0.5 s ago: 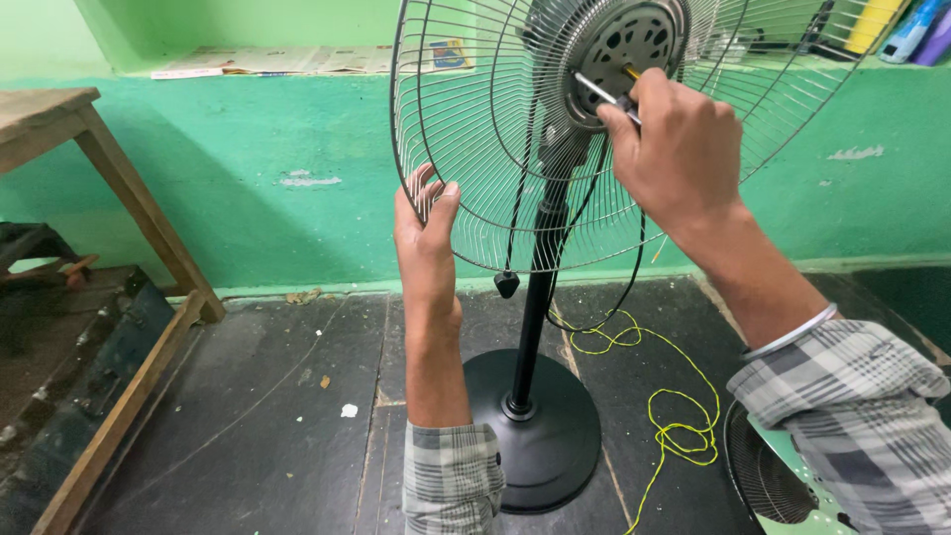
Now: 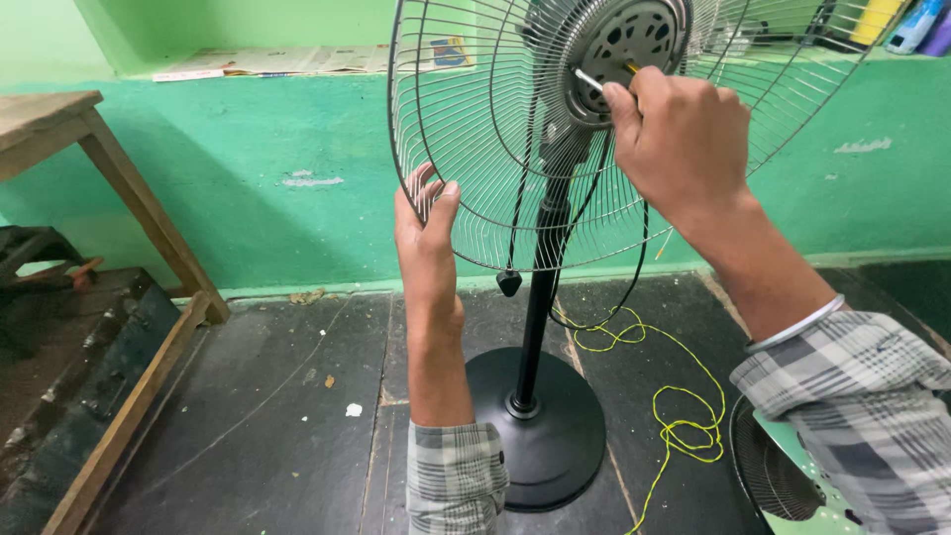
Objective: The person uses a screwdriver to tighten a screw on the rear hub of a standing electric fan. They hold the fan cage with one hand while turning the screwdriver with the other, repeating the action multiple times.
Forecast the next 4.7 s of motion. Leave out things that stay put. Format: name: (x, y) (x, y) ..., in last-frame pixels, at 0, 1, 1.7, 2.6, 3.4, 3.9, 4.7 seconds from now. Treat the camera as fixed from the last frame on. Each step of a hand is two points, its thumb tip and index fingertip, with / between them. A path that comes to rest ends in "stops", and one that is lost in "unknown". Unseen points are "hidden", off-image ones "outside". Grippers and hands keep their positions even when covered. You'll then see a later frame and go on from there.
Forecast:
black-handled screwdriver: (606, 91) (626, 106) (623, 97) stops
left hand: (451, 187)/(429, 164) (450, 189)/(430, 164) (448, 189)/(429, 166) (523, 208)/(439, 159) outside outside/(647, 510) (442, 194)/(419, 173)
right hand: (601, 99)/(637, 100) (599, 119)/(643, 92) (601, 98)/(644, 102) (599, 101)/(647, 113) (605, 116)/(639, 89) (607, 116)/(640, 89) (601, 108)/(641, 102)

